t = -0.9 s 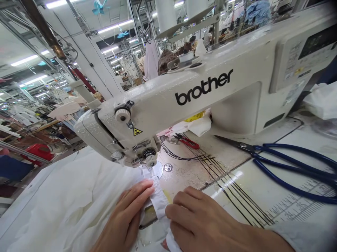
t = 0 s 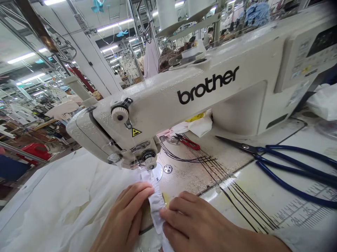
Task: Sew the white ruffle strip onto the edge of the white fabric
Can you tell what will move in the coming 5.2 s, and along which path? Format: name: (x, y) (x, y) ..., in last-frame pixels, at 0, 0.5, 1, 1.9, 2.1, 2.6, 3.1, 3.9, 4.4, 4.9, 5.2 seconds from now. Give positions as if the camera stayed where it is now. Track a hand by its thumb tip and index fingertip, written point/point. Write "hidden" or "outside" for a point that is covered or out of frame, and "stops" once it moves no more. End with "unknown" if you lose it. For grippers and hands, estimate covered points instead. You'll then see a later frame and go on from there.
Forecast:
white fabric piece: (68, 202) (68, 202) (66, 202) (69, 202) (69, 202) (73, 202) (46, 223) outside outside outside outside
white ruffle strip: (157, 208) (156, 209) (153, 204) (158, 205) (158, 205) (156, 201) (184, 228) outside outside outside outside
large blue-handled scissors: (280, 162) (280, 162) (280, 162) (280, 162) (280, 162) (280, 162) (280, 162) (306, 203) hidden outside outside
left hand: (140, 204)/(155, 191) (141, 199)/(156, 193) (140, 192)/(151, 181) (139, 191)/(154, 186) (138, 192)/(154, 187) (133, 176)/(146, 172) (129, 185)/(144, 177) (176, 226)/(174, 242) (188, 231)/(181, 250) (112, 238)/(107, 212) (102, 227)/(106, 206)
right hand: (169, 221)/(170, 229) (167, 232)/(166, 237) (164, 224)/(156, 225) (173, 225)/(164, 229) (172, 224)/(165, 232) (166, 218)/(165, 215) (216, 232)/(201, 217) outside/(328, 193) unknown

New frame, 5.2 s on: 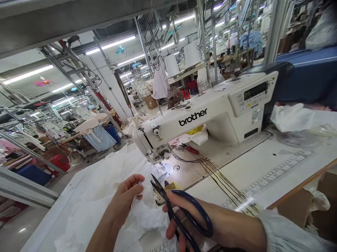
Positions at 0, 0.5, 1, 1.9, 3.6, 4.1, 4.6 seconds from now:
white fabric piece: (103, 195) (106, 197) (103, 197) (104, 199) (102, 222) (102, 222) hidden
large blue-handled scissors: (180, 211) (179, 203) (182, 202) (189, 208) (242, 151) stops
left hand: (146, 185)/(143, 181) (153, 183)/(149, 184) (153, 191)/(152, 189) (156, 184)/(157, 192) unknown
right hand: (170, 187)/(163, 211) (165, 180)/(162, 199) (164, 180)/(165, 200) (169, 184)/(171, 208) (229, 175)/(223, 162) unknown

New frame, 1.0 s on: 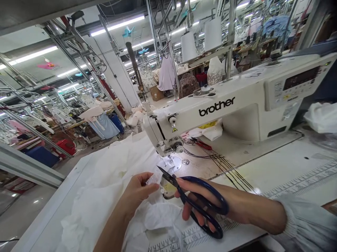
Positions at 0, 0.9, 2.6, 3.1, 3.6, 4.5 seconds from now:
white fabric piece: (108, 185) (109, 187) (107, 208) (107, 208) hidden hidden
large blue-handled scissors: (194, 200) (202, 206) (266, 150) stops
left hand: (162, 184)/(160, 183) (165, 178)/(164, 185) unknown
right hand: (176, 175)/(175, 196) (181, 180)/(182, 204) (257, 177)/(245, 161) unknown

